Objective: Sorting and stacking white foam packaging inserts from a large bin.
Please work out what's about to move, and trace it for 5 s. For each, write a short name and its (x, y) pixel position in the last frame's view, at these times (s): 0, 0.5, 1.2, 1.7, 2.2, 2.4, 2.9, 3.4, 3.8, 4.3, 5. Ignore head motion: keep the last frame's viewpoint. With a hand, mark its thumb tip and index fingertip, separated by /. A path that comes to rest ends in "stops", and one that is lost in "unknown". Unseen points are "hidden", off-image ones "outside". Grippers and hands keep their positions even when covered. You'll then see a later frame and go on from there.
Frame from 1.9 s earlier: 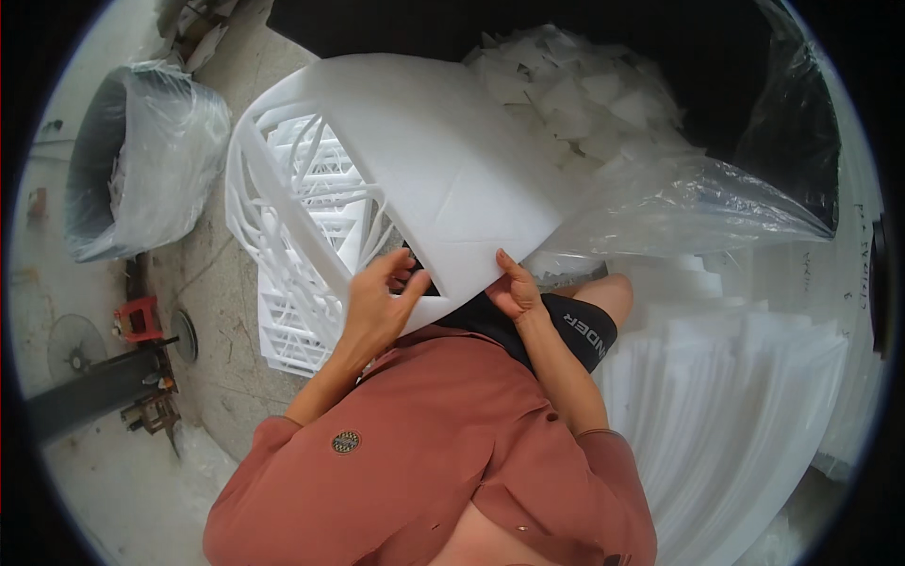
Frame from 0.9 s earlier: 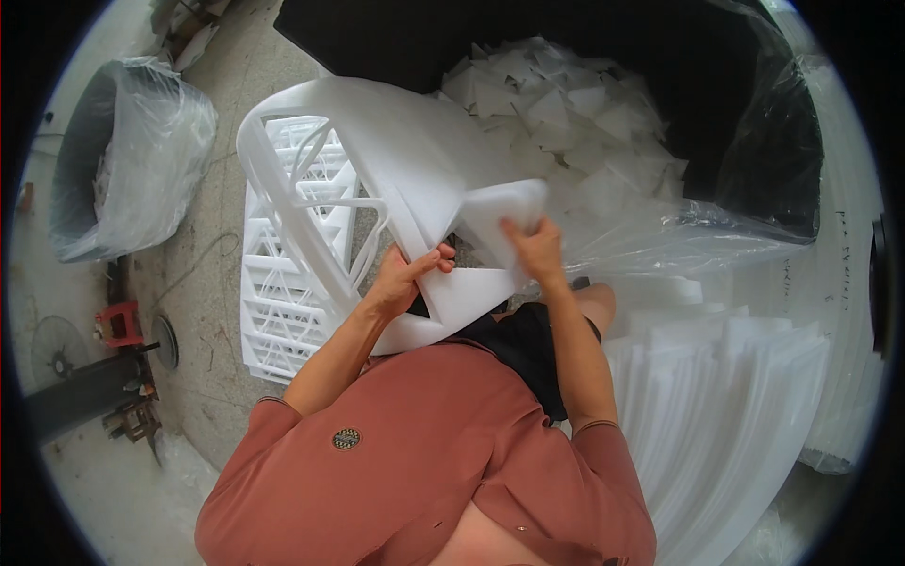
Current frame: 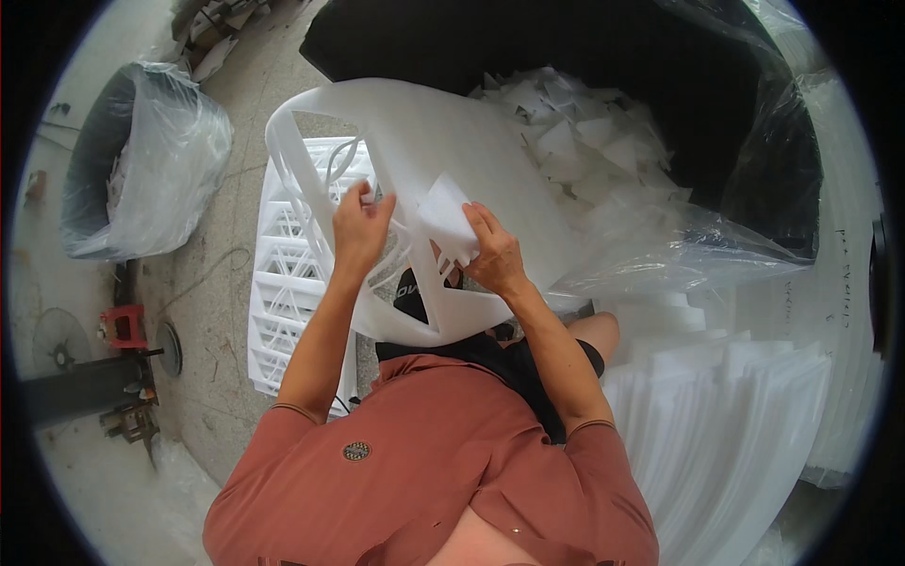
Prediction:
large white die-cut foam sheet: (410, 198) (422, 196) (421, 185) (438, 175) (414, 192) (401, 193) (418, 146) (388, 186) (379, 201) (368, 210) (392, 196)
white triangular foam cutouts: (447, 216) (641, 117) hidden hidden hidden hidden hidden hidden hidden hidden hidden
white triangular foam cutouts: hidden hidden (511, 163) (487, 95) (673, 119) (692, 184) hidden hidden hidden hidden hidden
left hand: (387, 201)/(369, 195) (389, 168)/(383, 163) (411, 158)/(411, 160) (460, 185)/(462, 156) (350, 149)/(357, 129) (328, 111)/(338, 102) (299, 62)/(305, 70) (270, 100)/(287, 98) (260, 135)/(276, 125) (269, 211)/(255, 213) (421, 254)/(413, 247)
right hand: (455, 253)/(465, 206) (581, 159)/(595, 159) (522, 165)/(532, 150) (454, 154)/(504, 85) (643, 141)/(642, 141) (589, 201)/(588, 221) (577, 209)/(544, 202) (486, 260)/(478, 257) (498, 257)/(502, 248) (514, 245)/(507, 236) (494, 230)/(489, 224)

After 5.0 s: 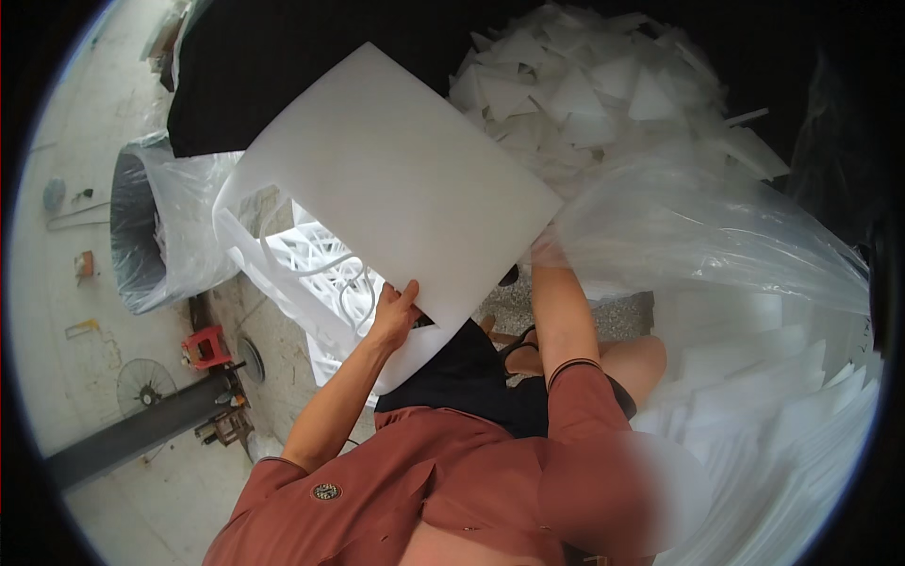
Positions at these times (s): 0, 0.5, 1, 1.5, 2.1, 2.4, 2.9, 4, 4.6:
large white die-cut foam sheet: (375, 219) (375, 238) (388, 234) (401, 251) (380, 270) (375, 256) (322, 191) (371, 177) (403, 209)
white triangular foam cutouts: hidden hidden hidden hidden (465, 305) (464, 311) (383, 149) hidden hidden
white triangular foam cutouts: hidden hidden hidden hidden hidden hidden hidden (421, 183) (457, 133)
left hand: (416, 279)/(414, 266) (397, 319)/(394, 325) (404, 308)/(407, 301) (425, 290)/(434, 283) (421, 306)/(424, 327) (420, 306)/(434, 315) (296, 181)/(368, 152) (471, 264)/(470, 208) (490, 303)/(482, 245)
right hand: (531, 205)/(526, 198) (520, 206)/(517, 198) (579, 276)/(579, 269) (620, 218)/(660, 176) (450, 340)/(489, 277) (448, 346)/(479, 277) (382, 201)/(400, 112) (448, 243)/(438, 150) (478, 160)/(458, 85)

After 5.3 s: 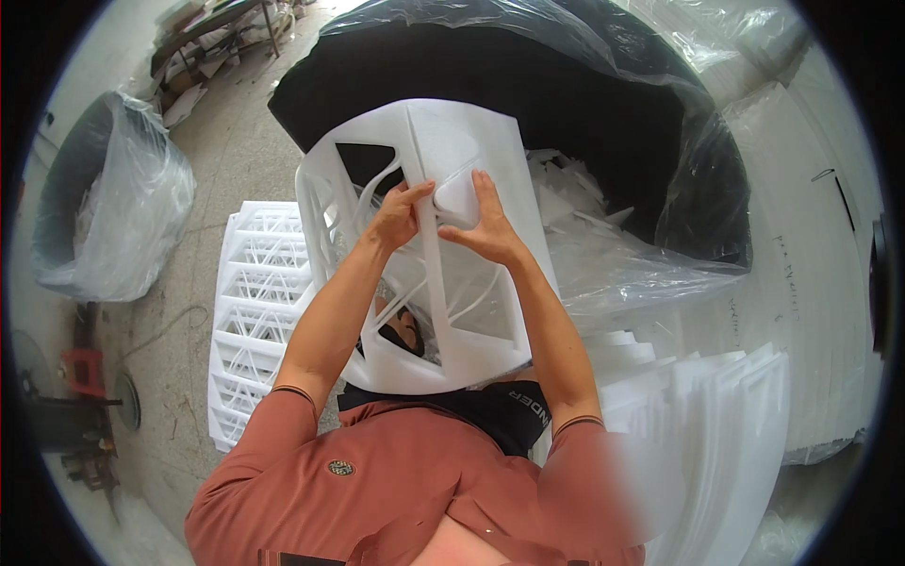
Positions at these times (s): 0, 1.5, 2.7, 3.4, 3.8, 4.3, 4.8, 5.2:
large white die-cut foam sheet: (421, 243) (392, 211) (387, 226) (380, 238) (385, 255) (399, 252) (421, 248) (425, 245)
white triangular foam cutouts: (457, 198) (572, 168) hidden hidden hidden hidden hidden hidden
white triangular foam cutouts: hidden hidden (468, 283) (463, 303) (474, 294) (473, 323) (479, 314) (477, 305)
left hand: (430, 180)/(436, 178) (324, 137)/(341, 150) (449, 308)/(441, 281) (450, 334)/(448, 294) (449, 311)/(442, 292) (458, 355)/(453, 316) (451, 332)/(451, 312) (445, 327)/(446, 311)
right hand: (437, 238)/(473, 175) (525, 254)/(519, 250) (529, 304)/(536, 292) (442, 350)/(491, 271) (468, 322)/(507, 279) (483, 326)/(489, 309) (477, 338)/(508, 292) (507, 313)/(503, 294)

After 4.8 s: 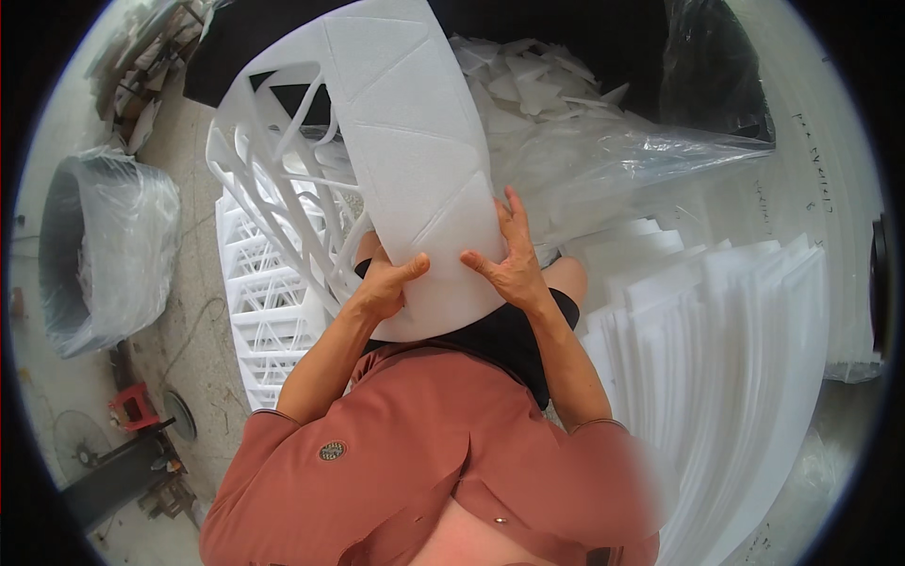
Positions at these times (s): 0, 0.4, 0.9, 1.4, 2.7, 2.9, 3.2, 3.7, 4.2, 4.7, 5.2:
large white die-cut foam sheet: (375, 170) (381, 165) (379, 180) (373, 192) (386, 203) (382, 196) (385, 193) (359, 200) (372, 195) (376, 204) (389, 195)
white triangular foam cutouts: (460, 226) (457, 216) (459, 227) (470, 237) (585, 89) (604, 74) (633, 95) hidden hidden hidden hidden
white triangular foam cutouts: hidden hidden hidden hidden (443, 199) (437, 201) (426, 202) (412, 187) (422, 205) (556, 84) hidden
left hand: (428, 254)/(431, 231) (422, 249)/(427, 230) (413, 216)/(428, 219) (433, 226)/(436, 226) (419, 250)/(422, 232) (413, 248)/(412, 231) (403, 247)/(401, 232) (395, 233)/(403, 232) (394, 248)/(427, 251) (387, 231)/(420, 235) (425, 251)/(424, 269)
right hand: (461, 254)/(490, 194) (490, 219)/(489, 197) (489, 272)/(483, 242) (496, 243)/(503, 200) (616, 71)/(591, 67) (627, 61)/(613, 66) (632, 67)/(623, 82) (537, 79)/(549, 51) (418, 247)/(428, 156) (557, 93)/(537, 84) (448, 138)/(456, 121)

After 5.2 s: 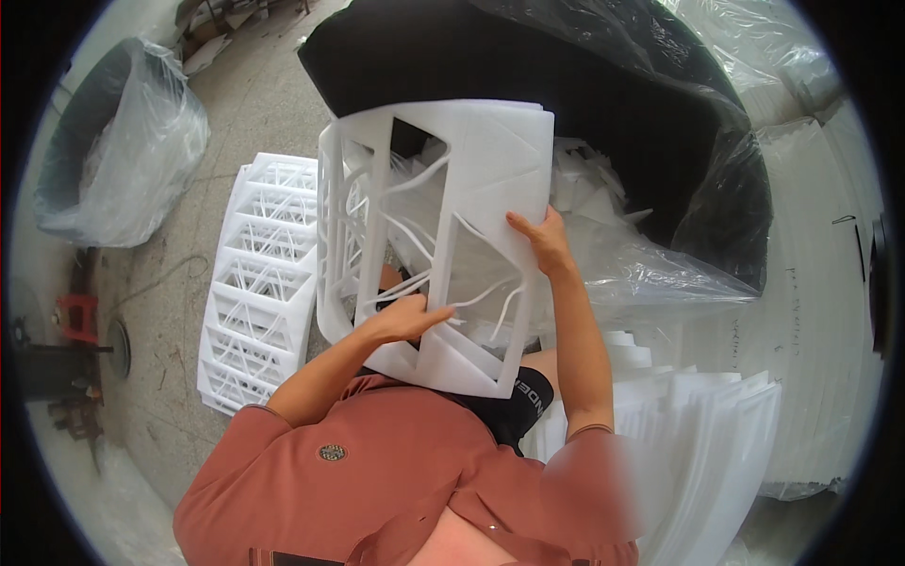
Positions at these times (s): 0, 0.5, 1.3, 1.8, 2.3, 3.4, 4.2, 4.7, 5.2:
large white die-cut foam sheet: (436, 241) (439, 238) (439, 234) (435, 239) (421, 227) (514, 180) (544, 203) (288, 193) (248, 267)
white triangular foam cutouts: (502, 212) (510, 210) (659, 213) hidden hidden hidden hidden hidden hidden
white triangular foam cutouts: hidden hidden (506, 150) (503, 186) (647, 198) hidden hidden hidden hidden
left hand: (449, 303)/(438, 317) (477, 177)/(474, 183) (475, 179)/(482, 180) (437, 192)/(505, 224) (431, 167)/(433, 167) (402, 284)/(403, 307) (279, 306)/(296, 299) (198, 443)/(197, 431) (242, 410)/(238, 415)
right hand: (507, 214)/(515, 201) (487, 231)/(544, 185) (635, 228)/(636, 219) (479, 222)/(515, 166) (641, 219)/(635, 210) (577, 280)/(590, 248) (816, 352)/(816, 297) (355, 116)/(367, 73) (339, 248)/(338, 216)

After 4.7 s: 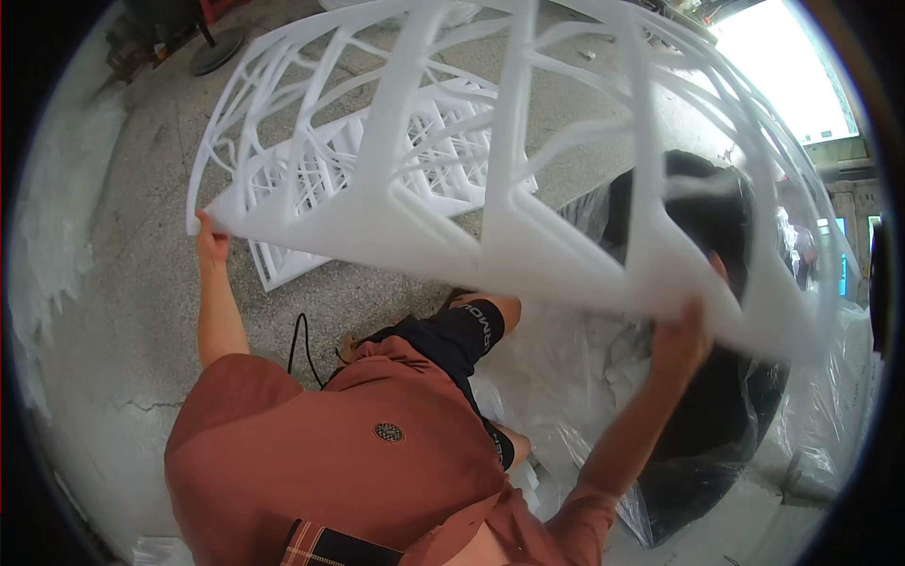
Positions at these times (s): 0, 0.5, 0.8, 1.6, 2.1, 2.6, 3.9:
large white die-cut foam sheet: (509, 163) (397, 148) (425, 164) stops
large clear plastic bin liner: (594, 354) (594, 354) (594, 354) (594, 354) (602, 393) (621, 482) (620, 477)
left hand: (201, 210)/(211, 199) (263, 231)/(254, 228) (268, 252)/(264, 261) (532, 317)/(549, 313) (531, 279)/(546, 284) (514, 458)/(519, 473) (562, 378)/(603, 365)
right hand: (697, 298)/(706, 262) (521, 263)/(538, 240) (494, 391)/(490, 387) (474, 452)/(459, 448) (463, 462)/(448, 457) (457, 475)/(441, 467) (475, 403)/(484, 396)

